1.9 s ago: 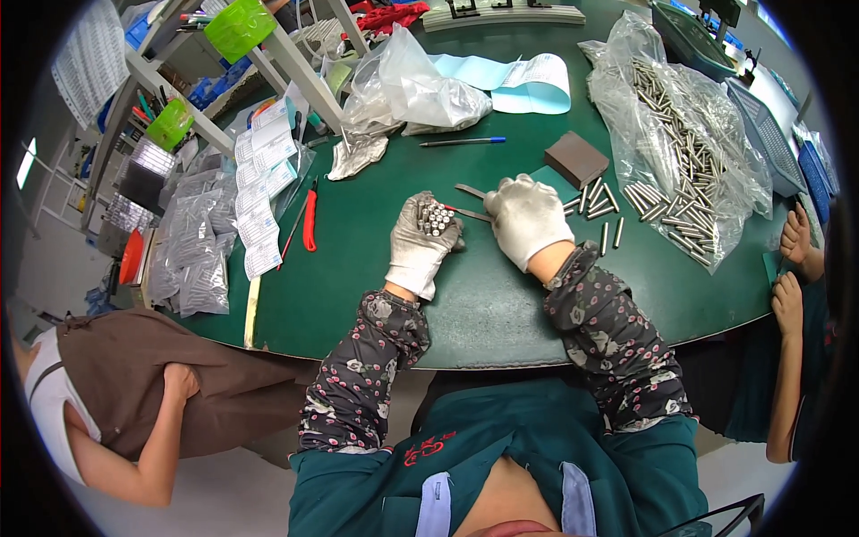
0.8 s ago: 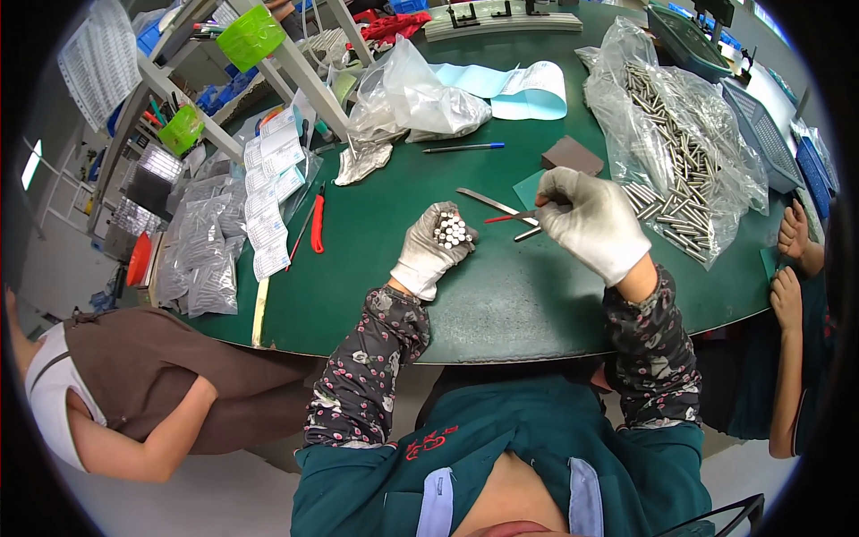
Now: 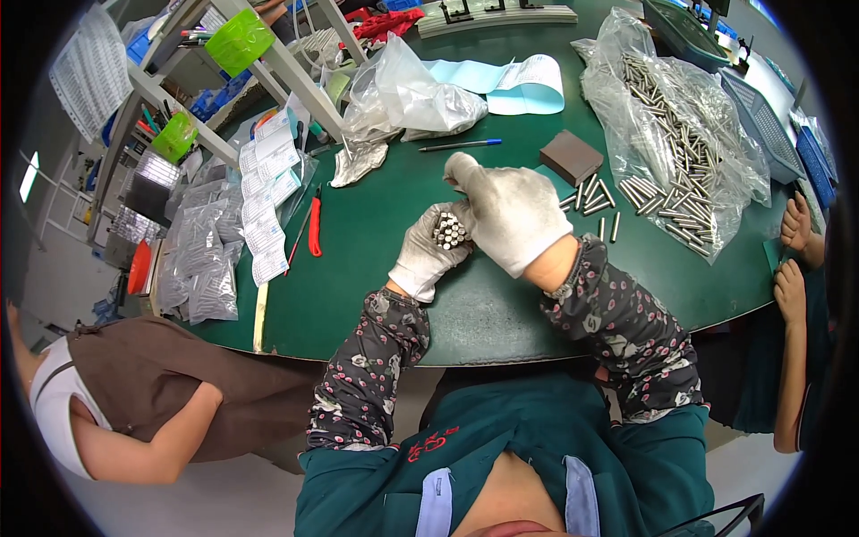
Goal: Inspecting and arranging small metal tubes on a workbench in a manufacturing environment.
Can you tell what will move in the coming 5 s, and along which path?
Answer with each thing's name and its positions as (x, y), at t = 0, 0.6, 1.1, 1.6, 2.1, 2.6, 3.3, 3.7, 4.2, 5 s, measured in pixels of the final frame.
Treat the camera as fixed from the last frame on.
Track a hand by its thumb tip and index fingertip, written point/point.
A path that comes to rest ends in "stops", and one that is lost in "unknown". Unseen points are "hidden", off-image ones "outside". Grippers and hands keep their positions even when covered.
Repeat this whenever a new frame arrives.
red-handled needle file: (484, 202) (463, 194) (511, 231) (477, 279) (476, 274) (484, 271) (486, 270) (487, 270) (485, 274) (516, 288)
right hand: (462, 204)/(459, 177) (470, 200)/(480, 159) (502, 226)/(499, 201) (471, 254)/(465, 263) (466, 251)/(459, 258) (472, 245)/(468, 253) (471, 247)/(466, 255) (471, 246)/(468, 254) (474, 252)/(467, 256) (508, 211)/(516, 205)

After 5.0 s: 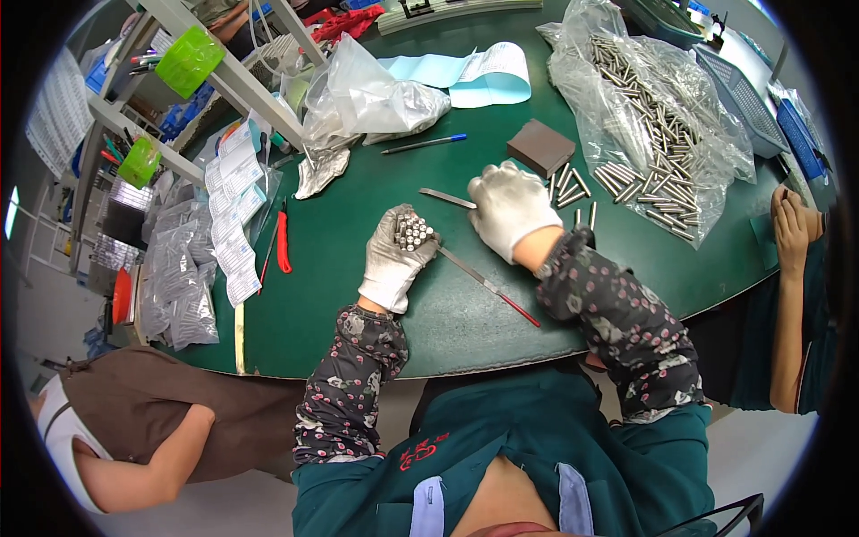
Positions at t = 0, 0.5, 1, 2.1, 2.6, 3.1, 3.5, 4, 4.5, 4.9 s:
bundle of small metal tubes: (413, 232) (462, 187) (471, 197) (476, 199) (477, 198) (479, 198) (481, 198) (479, 194) (469, 199) (469, 200)
flat steel scraper blade: (463, 203) (536, 148) (570, 167) (558, 193) (556, 193) (553, 194) (552, 190) (527, 196) (555, 195) (555, 195)
left hand: (435, 241)/(414, 210) (472, 206)/(465, 168) (475, 214)/(476, 178) (474, 208)/(486, 177) (473, 208)/(486, 176) (479, 207)/(490, 177) (475, 211)/(489, 180) (477, 208)/(489, 175) (473, 212)/(478, 179) (472, 211)/(479, 179)
right hand: (483, 208)/(491, 200) (558, 163)/(557, 158) (558, 185)/(549, 170) (542, 191)/(536, 193) (542, 189)/(534, 191) (539, 188)/(532, 192) (533, 188)/(530, 192) (525, 196)/(520, 198) (541, 188)/(534, 192) (538, 190)/(533, 194)

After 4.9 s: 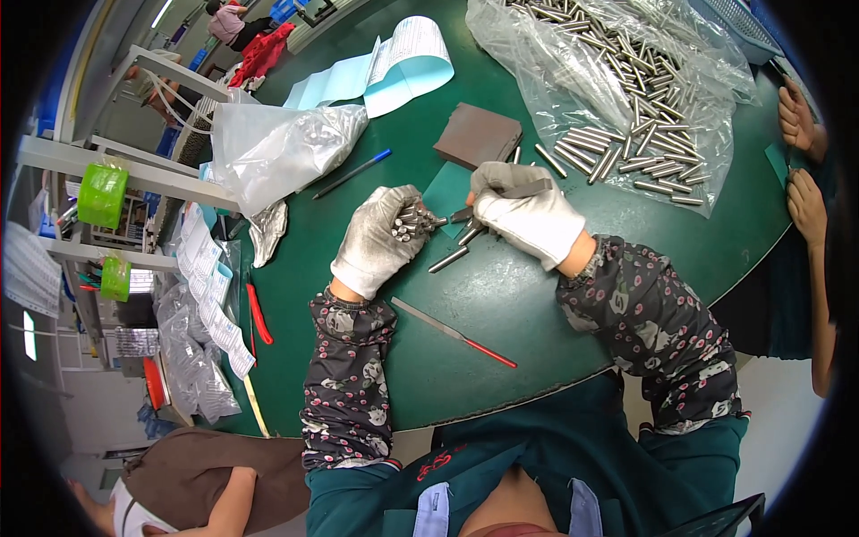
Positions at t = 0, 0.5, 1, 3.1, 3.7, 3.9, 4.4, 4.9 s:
small metal tube: hidden hidden hidden (432, 230) (428, 254) stops

